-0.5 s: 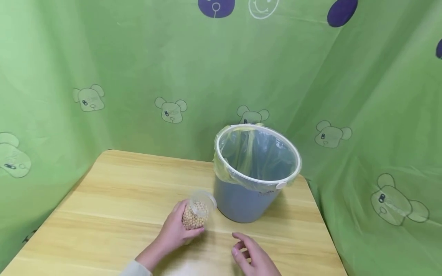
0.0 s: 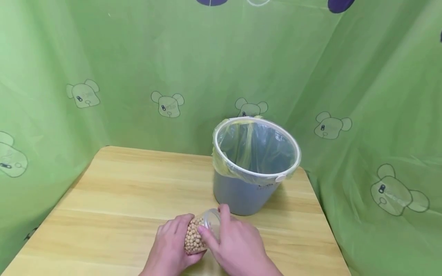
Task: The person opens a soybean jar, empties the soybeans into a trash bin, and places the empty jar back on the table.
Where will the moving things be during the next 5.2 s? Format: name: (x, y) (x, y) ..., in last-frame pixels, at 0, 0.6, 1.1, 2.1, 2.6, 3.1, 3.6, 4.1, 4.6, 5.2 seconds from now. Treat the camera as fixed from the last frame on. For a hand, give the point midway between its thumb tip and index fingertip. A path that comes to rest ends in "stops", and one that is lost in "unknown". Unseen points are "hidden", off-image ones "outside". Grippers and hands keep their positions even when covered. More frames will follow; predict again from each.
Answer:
clear plastic jar: (195, 236) (194, 243) (189, 235) (194, 235) (194, 234) (193, 234) (192, 235) (189, 231) (182, 228) (177, 228)
clear round jar lid: (212, 225) (207, 230) (204, 227) (212, 228) (213, 225) (211, 226) (211, 227) (228, 224) (240, 236) (238, 244)
soybeans: (194, 238) (193, 245) (186, 237) (193, 236) (192, 235) (191, 235) (191, 235) (187, 233) (180, 231) (175, 229)
left hand: (210, 232) (214, 238) (205, 234) (210, 233) (209, 232) (207, 232) (207, 232) (202, 231) (196, 229) (191, 228)
right hand: (221, 215) (212, 221) (211, 216) (215, 218) (216, 212) (214, 219) (212, 219) (234, 220) (250, 234) (253, 240)

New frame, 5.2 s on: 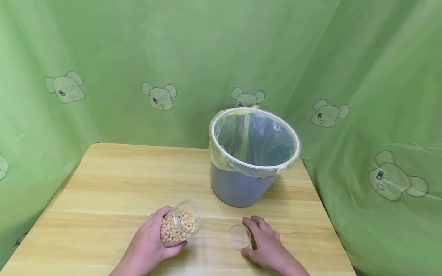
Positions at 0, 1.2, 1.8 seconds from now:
clear plastic jar: (177, 226) (177, 213) (190, 159)
soybeans: (175, 228) (175, 215) (189, 161)
left hand: (192, 225) (192, 211) (205, 162)
right hand: (254, 232) (294, 148) (294, 150)

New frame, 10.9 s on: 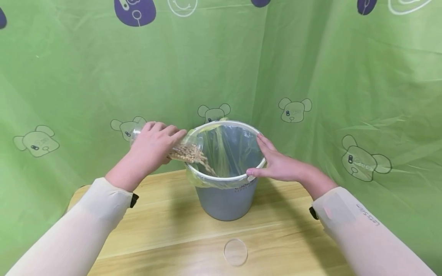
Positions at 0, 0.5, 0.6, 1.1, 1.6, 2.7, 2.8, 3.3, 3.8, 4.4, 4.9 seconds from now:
clear plastic jar: (168, 143) (168, 144) (168, 143) (168, 142) (169, 142) (170, 142) (170, 142) (171, 141) (171, 140) (174, 140) (176, 139)
left hand: (189, 147) (190, 148) (190, 147) (189, 146) (190, 146) (190, 141) (189, 140) (191, 138) (191, 138) (194, 136) (195, 137)

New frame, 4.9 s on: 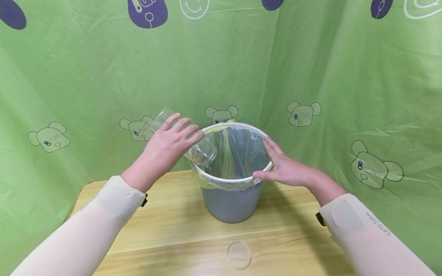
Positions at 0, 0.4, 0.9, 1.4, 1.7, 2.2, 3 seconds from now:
clear plastic jar: (184, 139) (187, 137) (190, 134) (189, 136) (190, 138) (154, 154) (166, 214)
left hand: (202, 138) (206, 137) (208, 135) (207, 135) (209, 137) (173, 152) (182, 209)

